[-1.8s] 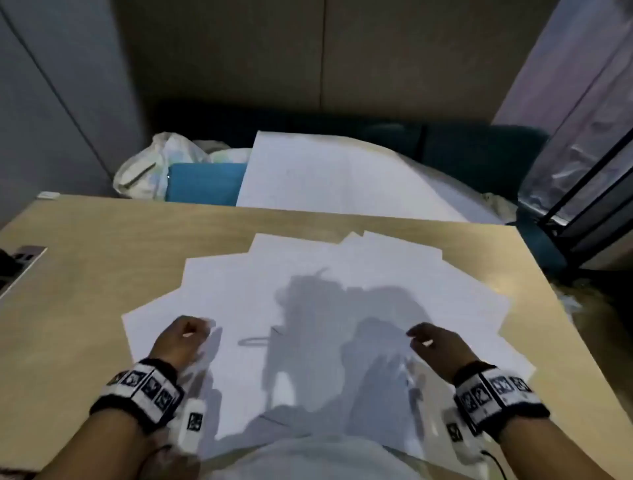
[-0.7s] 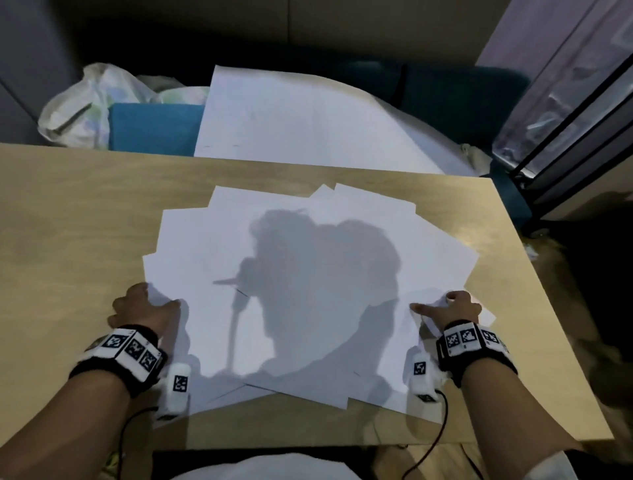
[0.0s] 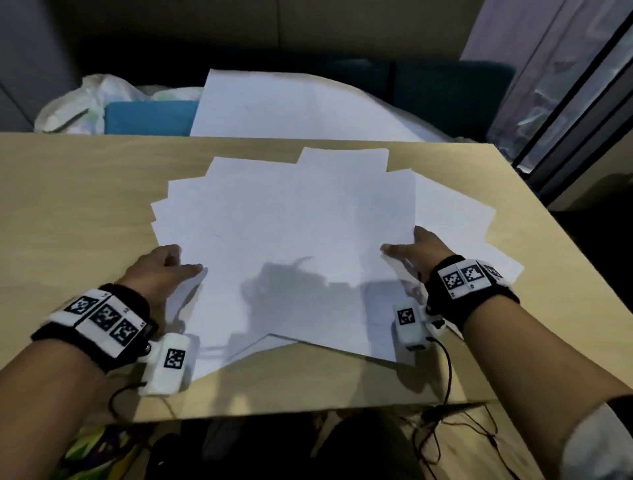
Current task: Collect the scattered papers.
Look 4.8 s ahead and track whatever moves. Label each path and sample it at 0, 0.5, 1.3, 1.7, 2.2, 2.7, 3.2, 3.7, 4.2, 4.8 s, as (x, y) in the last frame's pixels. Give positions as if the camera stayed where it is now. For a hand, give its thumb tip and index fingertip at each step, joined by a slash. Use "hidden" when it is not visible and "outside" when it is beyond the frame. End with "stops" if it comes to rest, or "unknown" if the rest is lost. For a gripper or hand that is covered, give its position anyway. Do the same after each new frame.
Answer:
stack of white paper sheets: (302, 257) (359, 250) (371, 235) (404, 213) (510, 44) (294, 230) (291, 214) (277, 270) (266, 244) (265, 268)
left hand: (201, 263)/(186, 268) (247, 307)/(242, 273) (296, 316)/(295, 289) (277, 325)/(277, 283) (280, 291)/(279, 269) (184, 191)/(191, 205) (111, 194)/(113, 174) (148, 191)/(186, 214) (153, 233)/(217, 231) (79, 269)/(201, 280)
right hand: (380, 246)/(391, 234) (442, 247)/(438, 223) (448, 247)/(446, 245) (490, 211)/(484, 202) outside (381, 221)/(374, 210) (425, 208)/(421, 209) (363, 228)/(356, 230) (357, 223)/(349, 219) (359, 234)/(350, 230)

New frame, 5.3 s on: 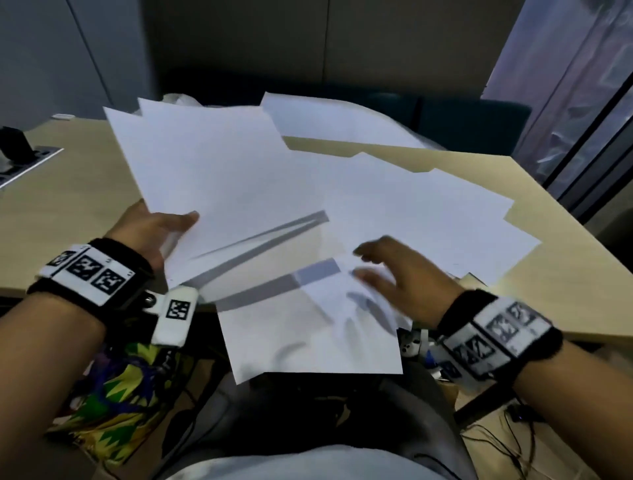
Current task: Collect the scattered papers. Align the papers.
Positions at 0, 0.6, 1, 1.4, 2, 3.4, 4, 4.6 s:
stack of white paper sheets: (223, 188) (169, 194) (209, 206) (276, 262) (284, 254) (317, 253) (314, 253) (309, 252)
white paper sheet: (316, 322) (300, 274) (377, 162) (266, 180) hidden hidden hidden hidden
white paper sheet: hidden hidden hidden hidden hidden (401, 181) (397, 181) (402, 52)
left hand: (199, 218)/(196, 196) (144, 221)/(158, 226) (183, 227)/(188, 226) (238, 240)/(247, 228) (204, 222)/(215, 243) (272, 228)/(265, 225) (272, 228)/(266, 223) (268, 224)/(262, 220)
right hand: (354, 271)/(355, 251) (330, 297)/(313, 267) (444, 160)/(435, 159) (337, 221)/(307, 185) (305, 302)/(269, 273) (442, 211)/(456, 204) (433, 210)/(440, 208) (414, 111)/(407, 96)

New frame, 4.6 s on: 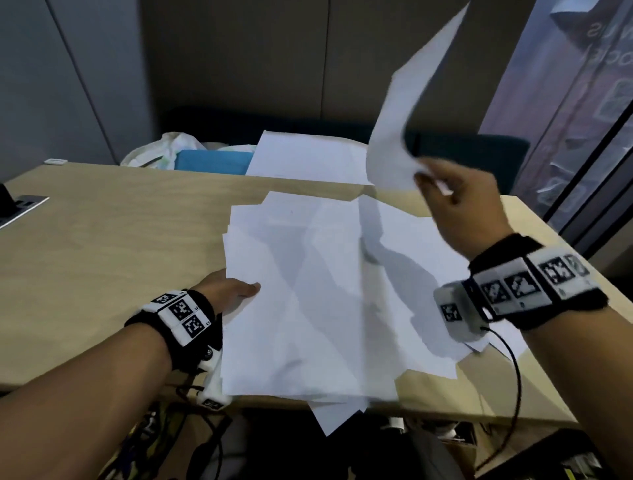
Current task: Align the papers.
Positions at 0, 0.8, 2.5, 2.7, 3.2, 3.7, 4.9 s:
stack of white paper sheets: (307, 317) (263, 317) (178, 252) (179, 257) (265, 330) (297, 326) (286, 349)
white paper sheet: hidden hidden (373, 296) (392, 277) (364, 266) (332, 328) (320, 345)
left hand: (260, 288)/(254, 281) (205, 321)/(210, 282) (142, 264)/(134, 260) (144, 273)/(145, 271) (220, 326)/(220, 296) (265, 322)/(263, 302) (198, 331)/(206, 323)
right hand: (421, 175)/(412, 158) (387, 386)/(394, 321) (438, 301)/(448, 333) (465, 286)/(461, 307) (430, 270)/(428, 291) (279, 393)/(268, 375) (441, 333)/(424, 324)

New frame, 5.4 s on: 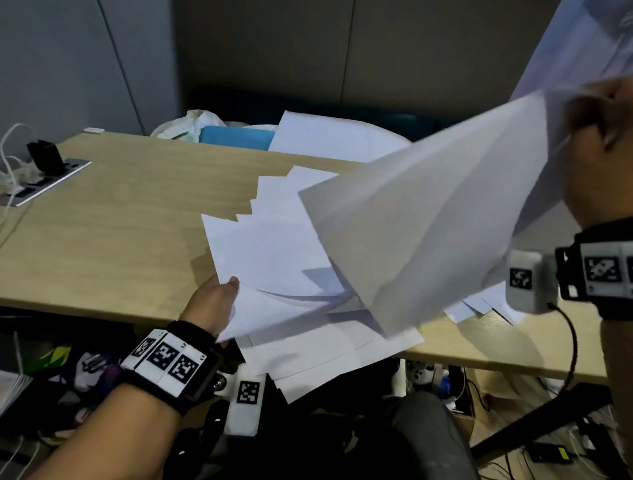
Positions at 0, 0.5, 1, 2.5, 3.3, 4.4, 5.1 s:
stack of white paper sheets: (297, 302) (309, 310) (306, 306) (291, 273) (315, 315) (346, 295) (368, 299)
white paper sheet: (336, 256) (326, 216) hidden hidden hidden hidden hidden
white paper sheet: hidden hidden hidden (422, 242) (434, 208) hidden hidden
left hand: (234, 279)/(239, 279) (238, 298)/(244, 291) (231, 277)/(238, 281) (247, 282)/(238, 248) (250, 291)/(255, 267) (306, 266)/(287, 232) (318, 272)/(311, 272)

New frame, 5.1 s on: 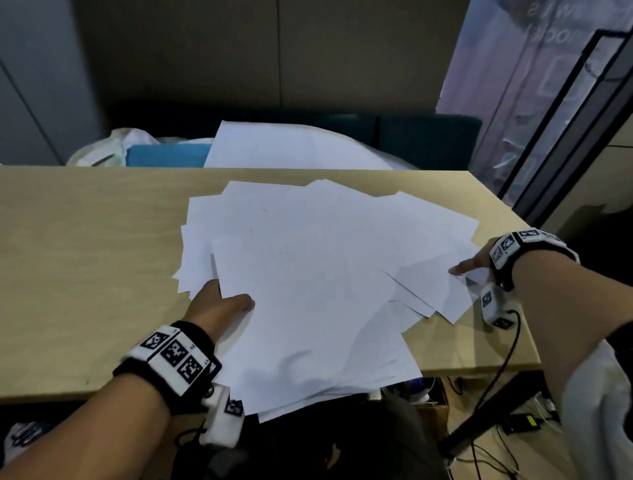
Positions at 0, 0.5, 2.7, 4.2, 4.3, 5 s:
white paper sheet: (440, 277) (434, 203) hidden hidden hidden hidden
white paper sheet: hidden hidden hidden (380, 233) (378, 231) (372, 171)
left hand: (252, 303)/(249, 301) (248, 297)/(243, 294) (256, 301)/(242, 288) stops
right hand: (447, 270)/(485, 267) (476, 162)/(477, 155) (442, 164)/(464, 123) (376, 230)/(416, 226) (375, 233)/(416, 227) (404, 144)/(405, 144)

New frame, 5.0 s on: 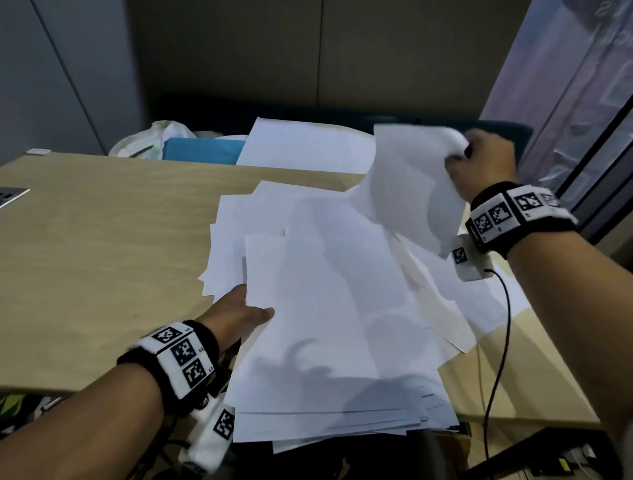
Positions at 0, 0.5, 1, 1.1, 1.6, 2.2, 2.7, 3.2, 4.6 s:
stack of white paper sheets: (336, 336) (337, 329) (336, 338) (335, 338) (334, 336) (333, 338) (332, 352) (329, 326) (332, 334)
small bunch of white sheets: hidden (469, 285) (448, 275) (447, 277) (452, 255) (504, 139) (375, 241) (321, 311) hidden
left hand: (275, 311)/(270, 295) (284, 283)/(288, 287) (283, 316)/(276, 294) (285, 317)/(274, 293) (278, 315)/(273, 295) (285, 315)/(277, 299) (262, 260)/(287, 289) (260, 295)/(261, 297) (275, 314)/(257, 262)
right hand: (456, 156)/(457, 156) (315, 374)/(304, 364) (454, 286)/(493, 275) (463, 288)/(502, 287) (486, 244)/(500, 241) (579, 96)/(590, 85) (448, 215)/(445, 208) (406, 306)/(402, 305) (417, 260)/(449, 228)

